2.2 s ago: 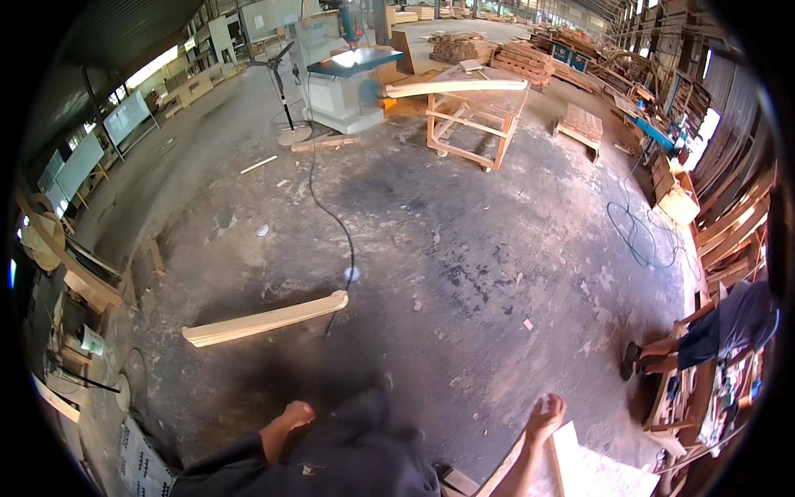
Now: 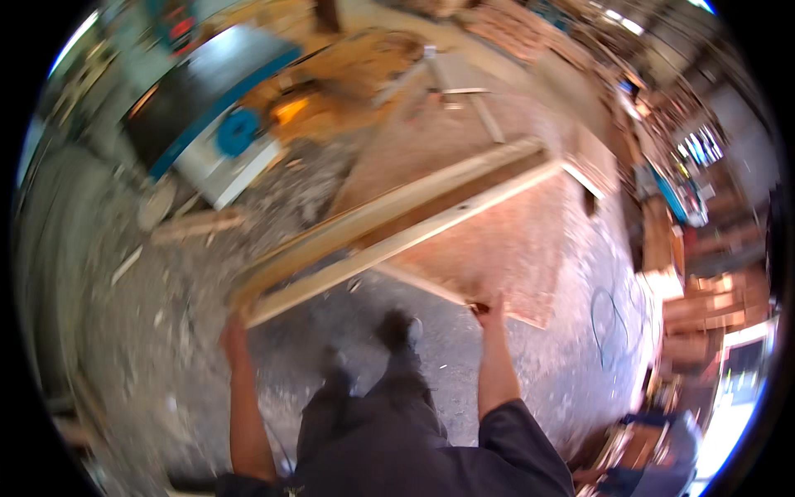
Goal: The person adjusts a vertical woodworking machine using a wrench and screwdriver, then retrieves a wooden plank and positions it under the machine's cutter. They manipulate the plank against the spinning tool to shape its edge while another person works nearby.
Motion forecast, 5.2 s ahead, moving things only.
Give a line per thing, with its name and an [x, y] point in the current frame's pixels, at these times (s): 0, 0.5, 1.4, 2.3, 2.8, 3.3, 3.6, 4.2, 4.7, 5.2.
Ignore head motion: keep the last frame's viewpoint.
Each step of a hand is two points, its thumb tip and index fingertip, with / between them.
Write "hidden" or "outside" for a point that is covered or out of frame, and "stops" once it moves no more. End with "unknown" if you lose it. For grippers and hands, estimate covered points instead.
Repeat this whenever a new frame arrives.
curved wooden plank with holes: [416, 234] [416, 234] [506, 222] [545, 223] stops
curved wooden plank on a template: [385, 209] [428, 201] [467, 211] [484, 201] [491, 203] [491, 203] [493, 195] [500, 184] [517, 147] [528, 121]
wooden cart with plywood top: [460, 193] [496, 176] [492, 153] stops
left hand: [235, 316]/[236, 313] [272, 337]/[268, 337] [388, 303]/[393, 297] [418, 291]/[421, 284] [317, 334]/[318, 334] [260, 329]/[263, 333] [251, 258]/[252, 260] [291, 183]/[292, 184] [441, 107]/[443, 107] [537, 112]/[538, 106]
right hand: [502, 298]/[490, 299] [518, 277]/[518, 278] [455, 267]/[447, 271] [515, 282]/[509, 282] [440, 280]/[441, 258] [416, 256]/[426, 240] [463, 202]/[498, 200] [463, 210]/[494, 203] [483, 180]/[514, 186] [481, 181]/[506, 189]

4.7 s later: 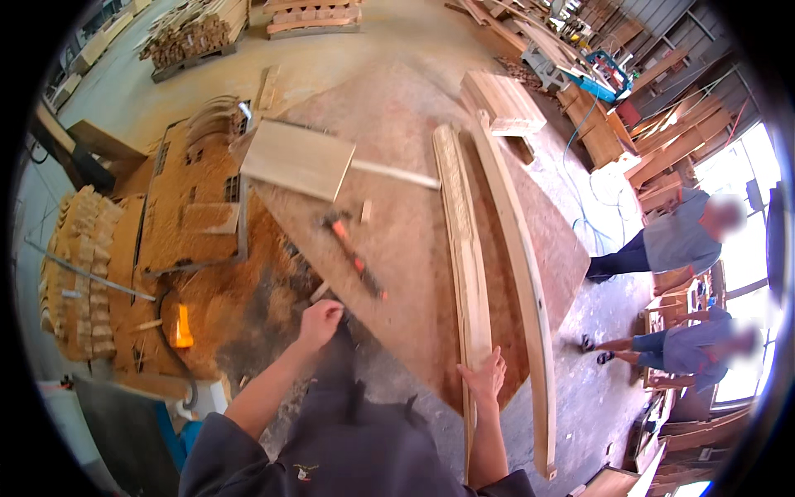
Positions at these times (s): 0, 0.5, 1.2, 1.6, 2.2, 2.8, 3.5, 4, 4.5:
curved wooden plank on a template: [467, 267] [459, 209] [457, 181] [458, 165] [461, 230] [500, 239] [570, 322] hidden hidden
left hand: [338, 310]/[339, 305] [442, 146]/[435, 130] [447, 146]/[446, 130] [437, 135]/[431, 122] [334, 330]/[336, 327] [292, 380]/[291, 379] [284, 372]/[282, 376] unknown
right hand: [465, 368]/[502, 347] [460, 362]/[491, 344] [458, 361]/[489, 347] [461, 359]/[494, 341] [462, 352]/[495, 330] [456, 343]/[491, 327] [445, 330]/[471, 316] [339, 374]/[333, 366] [287, 376]/[276, 377]

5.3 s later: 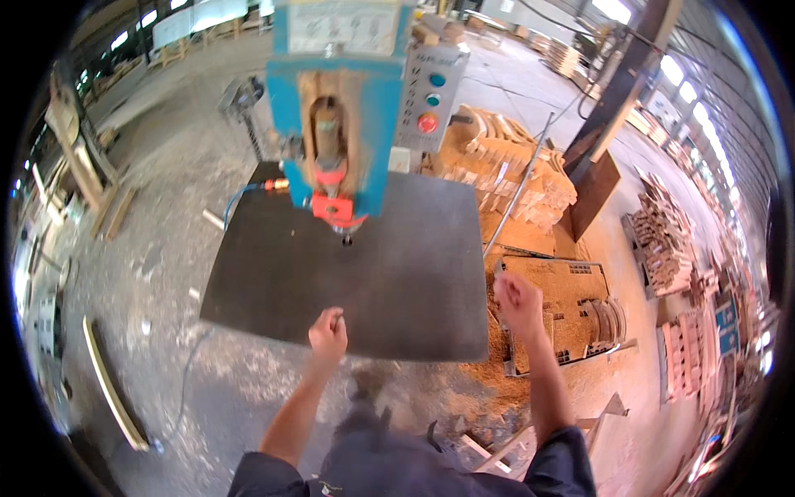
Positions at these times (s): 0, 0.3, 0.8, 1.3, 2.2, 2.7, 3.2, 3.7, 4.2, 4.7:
black forked wrench: [460, 119] [467, 116] [500, 116] [386, 259] [361, 246] [363, 244] [362, 250] [353, 255] [346, 259] hidden
left hand: [339, 322]/[339, 315] [329, 326]/[332, 314] [338, 325]/[335, 313] [343, 321]/[343, 312] [347, 323]/[348, 315] [352, 248]/[337, 222] [355, 243]/[340, 231] [338, 253]/[335, 245] [348, 236]/[343, 228] [327, 296]/[322, 287]
right hand: [500, 288]/[501, 282] [478, 140]/[491, 134] [519, 120]/[518, 107] [402, 272]/[396, 284] [373, 256]/[371, 268] [374, 257]/[372, 271] [365, 259]/[361, 270] [356, 250]/[354, 262] [430, 194]/[429, 193] [434, 114]/[437, 110]

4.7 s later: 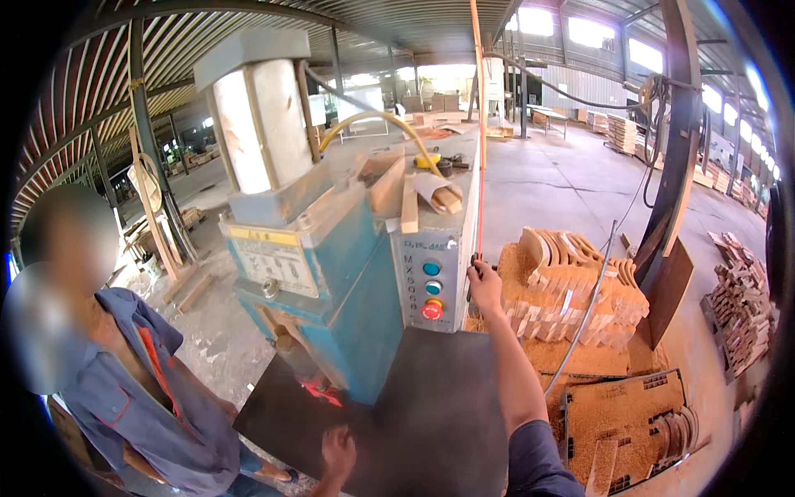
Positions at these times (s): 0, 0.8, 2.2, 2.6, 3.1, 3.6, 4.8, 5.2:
black hook spanner: [477, 263] hidden hidden hidden hidden [455, 454] [392, 381] [389, 383]
left hand: [350, 441]/[346, 433] [396, 469]/[387, 455] [460, 475]/[452, 471] [460, 475]/[452, 472] [457, 481]/[446, 477] [450, 464]/[445, 465] outside outside
right hand: [470, 269]/[475, 261] [427, 435]/[419, 441] [471, 180]/[474, 176] [462, 167]/[463, 168] [471, 222]/[469, 211] [485, 432]/[474, 430] [407, 384]/[410, 389] [401, 383]/[401, 387]

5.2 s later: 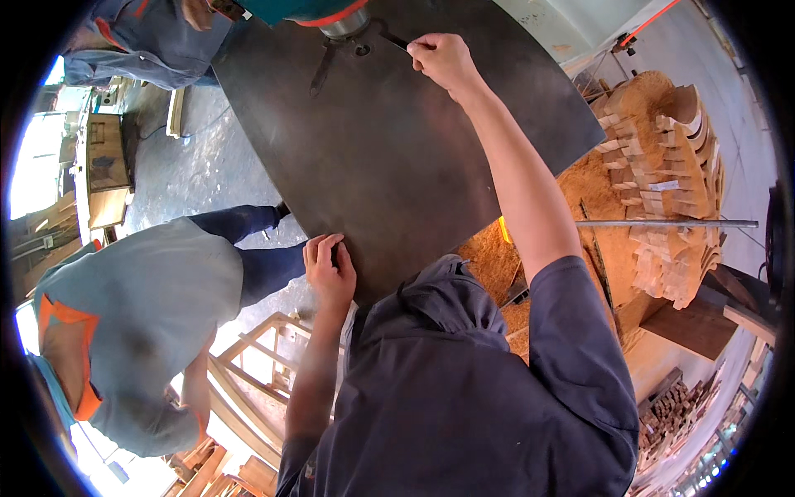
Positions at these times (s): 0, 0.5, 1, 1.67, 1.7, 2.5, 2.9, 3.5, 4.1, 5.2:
black forked wrench: [323, 67] [323, 67] [323, 67] [323, 67] [323, 67] [323, 67] [331, 69] [343, 73] [345, 72] hidden
black hook spanner: [395, 40] [385, 33] [386, 31] [402, 40] [405, 40] hidden hidden hidden [399, 81] [418, 130]
left hand: [340, 246]/[340, 237] [338, 245]/[337, 237] [340, 246]/[340, 239] [345, 255]/[343, 247] [339, 254]/[337, 244] [366, 64]/[372, 24] [375, 62]/[392, 34] [407, 82]/[424, 78] [422, 88]/[438, 88] [383, 56]/[391, 37]
right hand: [411, 48]/[410, 55] [403, 35]/[406, 43] [407, 34]/[407, 40] [411, 43]/[420, 47] [413, 44]/[424, 48] [415, 57]/[424, 45] [431, 69]/[436, 53] [423, 59]/[435, 54] [388, 87]/[418, 88] [409, 146]/[419, 144]

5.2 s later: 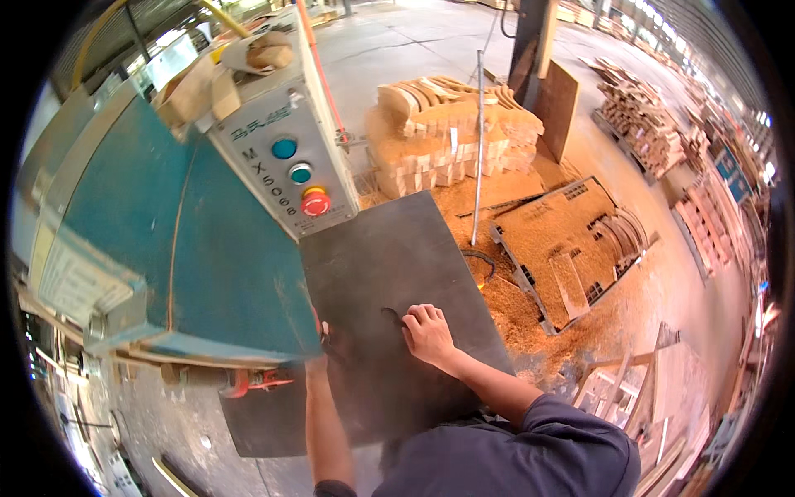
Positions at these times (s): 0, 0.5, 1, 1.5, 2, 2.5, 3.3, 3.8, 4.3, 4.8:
black hook spanner: [397, 318] [414, 321] [350, 303] [327, 307] [329, 303] [331, 300] [350, 363] [416, 315] [430, 319] [427, 322]
left hand: [321, 327]/[307, 315] [304, 324]/[310, 313] unknown
right hand: [407, 329]/[408, 320] [433, 331]/[436, 325] [363, 302]/[356, 301] [330, 300]/[324, 304] [323, 298]/[318, 303] [332, 305]/[325, 303] [352, 366]/[345, 353] [428, 328]/[428, 320] [455, 329]/[454, 325] [446, 332]/[448, 326]

